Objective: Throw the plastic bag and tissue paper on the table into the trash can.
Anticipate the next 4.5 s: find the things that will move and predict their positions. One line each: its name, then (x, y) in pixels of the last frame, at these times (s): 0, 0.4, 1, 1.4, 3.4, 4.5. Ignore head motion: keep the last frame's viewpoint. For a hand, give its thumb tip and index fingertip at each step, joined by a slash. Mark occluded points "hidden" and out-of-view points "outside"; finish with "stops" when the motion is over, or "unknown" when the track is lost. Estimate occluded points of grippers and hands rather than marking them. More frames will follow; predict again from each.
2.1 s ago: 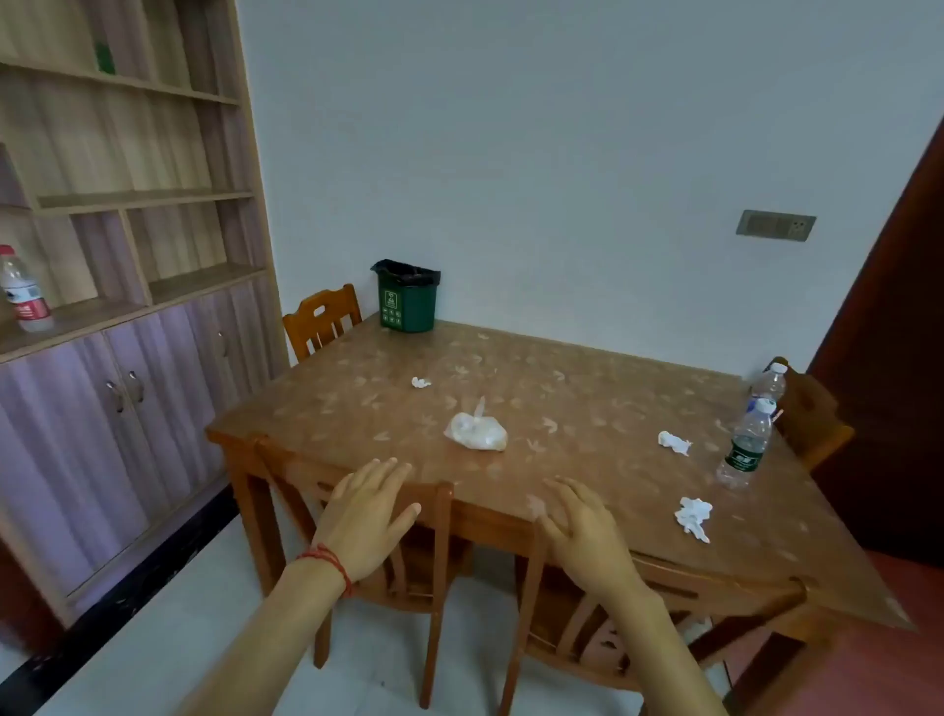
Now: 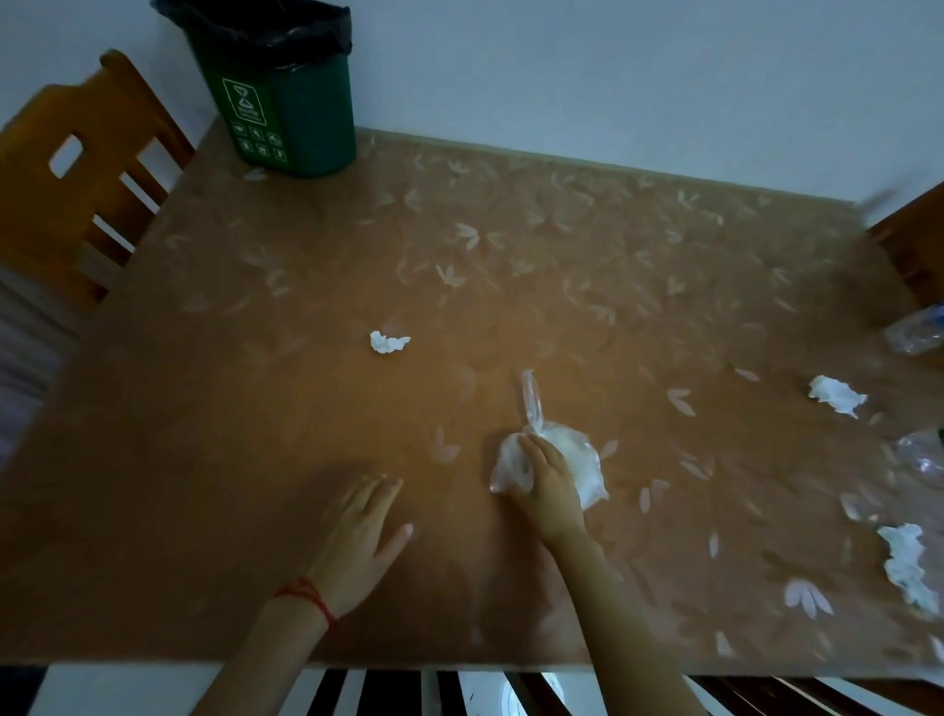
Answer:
translucent plastic bag: (555, 458) (520, 434) (488, 437) (498, 416) (241, 683) outside
small crumpled white tissue: (388, 343) (388, 343) (388, 343) (388, 343) (43, 706) hidden
left hand: (409, 518)/(395, 471) (408, 509)/(391, 462) (376, 400)/(366, 368) (398, 353)/(389, 324) outside/(21, 699) unknown
right hand: (502, 482)/(518, 440) (523, 445)/(535, 465) (502, 404)/(496, 424) (515, 400)/(502, 412) (231, 582)/(263, 552) outside

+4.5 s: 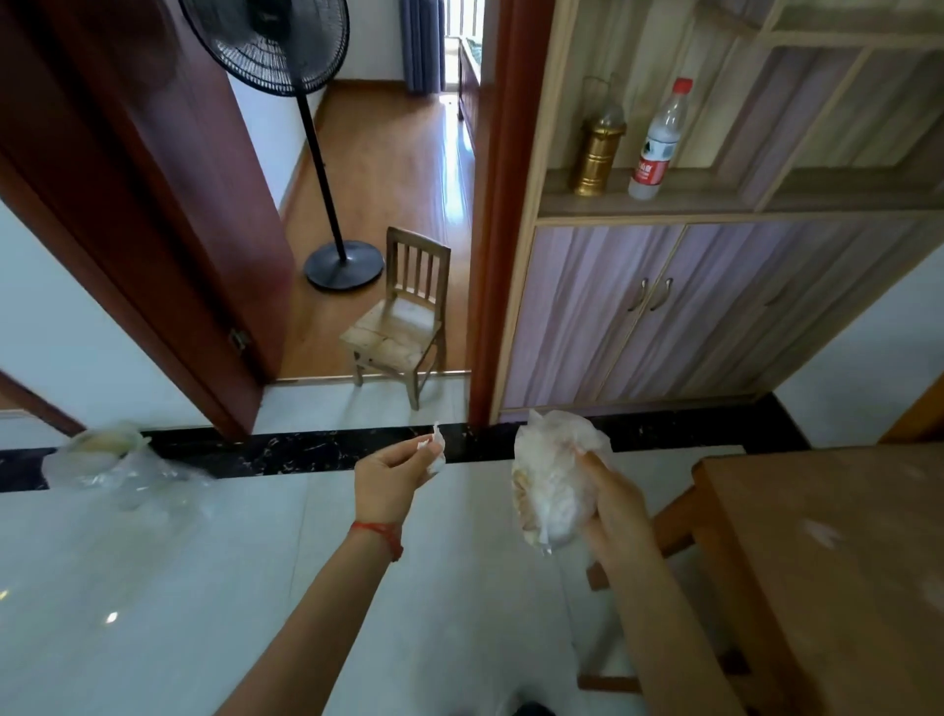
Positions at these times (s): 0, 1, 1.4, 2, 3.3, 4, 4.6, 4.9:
translucent plastic bag: (556, 477) (577, 301) (610, 304) (707, 351) outside outside outside outside
small crumpled white tissue: (437, 450) (508, 269) (567, 246) (680, 281) (943, 243) outside outside outside
left hand: (438, 438)/(434, 431) (509, 269)/(509, 270) (571, 253)/(572, 249) (683, 295)/(684, 286) (938, 253)/outside outside outside outside
right hand: (569, 449)/(563, 469) (590, 283)/(579, 295) (636, 295)/(624, 302) (734, 347)/(726, 350) outside outside outside outside

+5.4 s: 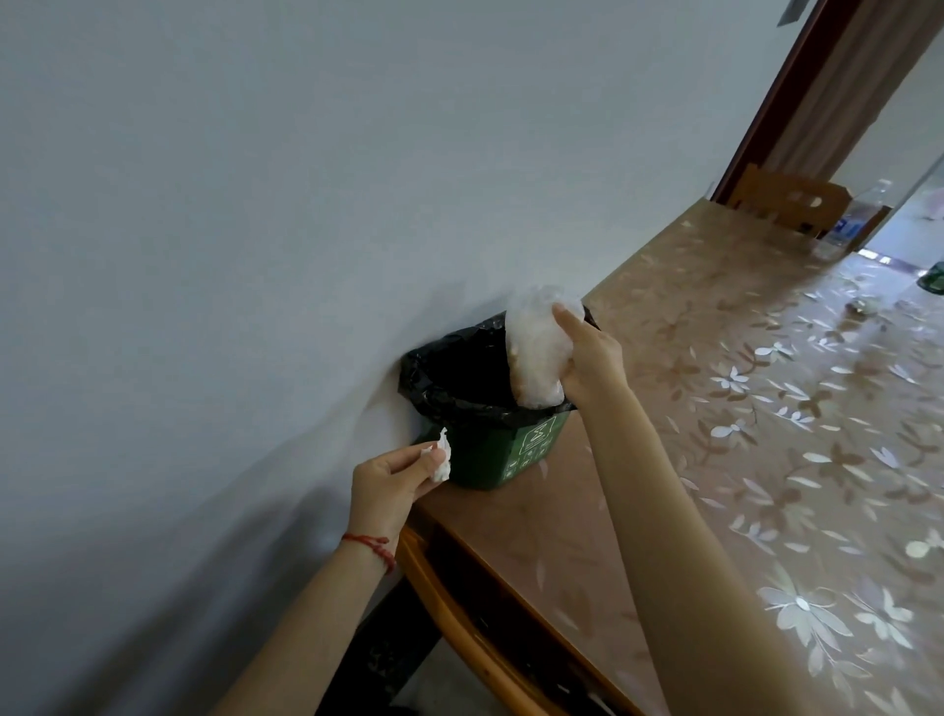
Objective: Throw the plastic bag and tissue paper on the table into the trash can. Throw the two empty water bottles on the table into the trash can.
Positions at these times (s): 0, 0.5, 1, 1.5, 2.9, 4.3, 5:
small crumpled white tissue: (443, 456) (458, 454) (500, 374) hidden hidden hidden hidden
left hand: (441, 450)/(438, 439) (458, 447)/(459, 439) (502, 368)/(506, 362) (505, 391)/(496, 368) outside unknown
right hand: (545, 312)/(545, 323) (523, 441)/(538, 408) (523, 517)/(532, 488) (545, 529)/(556, 499) outside unknown

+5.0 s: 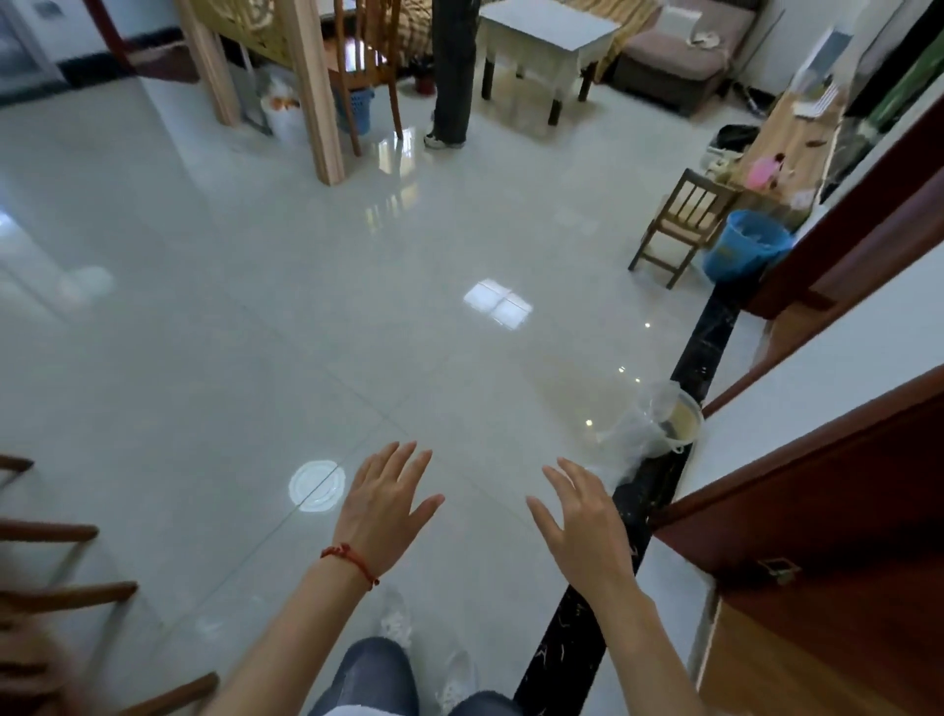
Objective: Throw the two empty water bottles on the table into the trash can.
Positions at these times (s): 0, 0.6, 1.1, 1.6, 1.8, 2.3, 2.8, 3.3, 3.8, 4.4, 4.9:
left hand: (440, 473)/(420, 472) (282, 325)/(274, 347) (177, 269)/(172, 301) (109, 186)/(105, 222) (82, 165)/(81, 201) outside outside outside outside outside outside
right hand: (532, 498)/(545, 479) (358, 319)/(375, 321) (241, 238)/(259, 251) (174, 166)/(186, 176) (146, 151)/(160, 162) (61, 92)/(78, 103) (25, 41)/(49, 64) outside outside outside outside

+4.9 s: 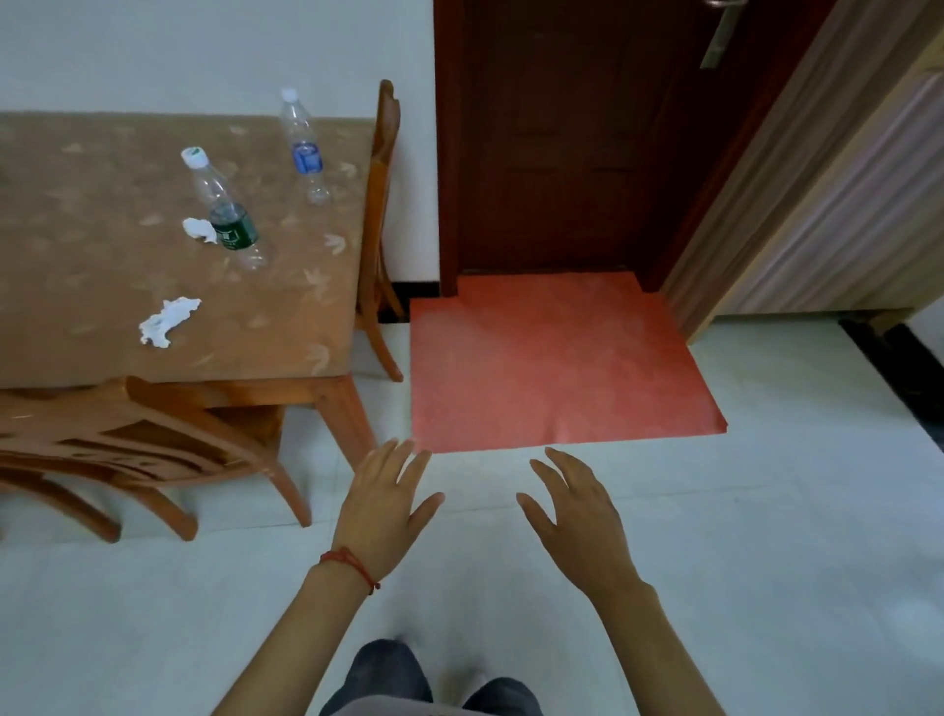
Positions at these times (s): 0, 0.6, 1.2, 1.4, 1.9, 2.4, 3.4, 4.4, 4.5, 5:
green-label water bottle: (227, 216) (227, 216) (227, 216) (227, 216) (227, 216) (227, 216) (226, 217) (267, 210) (266, 212) (259, 223)
blue-label water bottle: (304, 149) (304, 149) (304, 149) (304, 149) (304, 149) (304, 149) (304, 149) (305, 150) (304, 150) (288, 179)
left hand: (440, 472)/(417, 474) (394, 328)/(382, 336) (393, 241)/(380, 261) (399, 216)/(386, 239) (371, 219)/(353, 235) (295, 213)/(287, 242) (246, 178)/(193, 191) (261, 171)/(238, 166) (262, 169)/(237, 172) (246, 183)/(226, 183)
right hand: (523, 482)/(531, 471) (464, 355)/(473, 333) (448, 248)/(455, 241) (446, 206)/(454, 217) (404, 168)/(393, 189) (331, 185)/(322, 192) (295, 163)/(280, 160) (294, 127)/(293, 107) (293, 129)/(290, 106) (275, 143)/(266, 132)

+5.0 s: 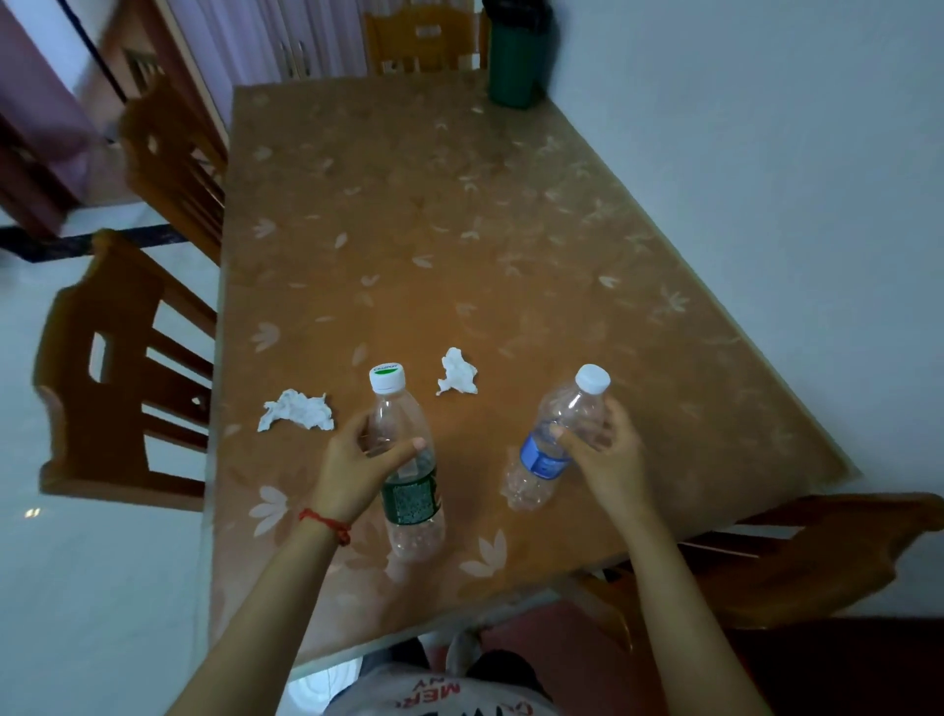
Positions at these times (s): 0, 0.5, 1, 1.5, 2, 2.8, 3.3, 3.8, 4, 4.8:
green-label water bottle: (406, 468) (292, 540) outside outside outside outside outside outside outside outside
blue-label water bottle: (552, 443) (441, 472) (234, 656) outside outside outside outside outside outside outside
left hand: (419, 442)/(405, 418) (277, 501)/(249, 479) outside outside unknown
right hand: (551, 428)/(585, 392) (434, 455)/(439, 417) (183, 667)/(173, 637) outside outside outside outside outside outside outside

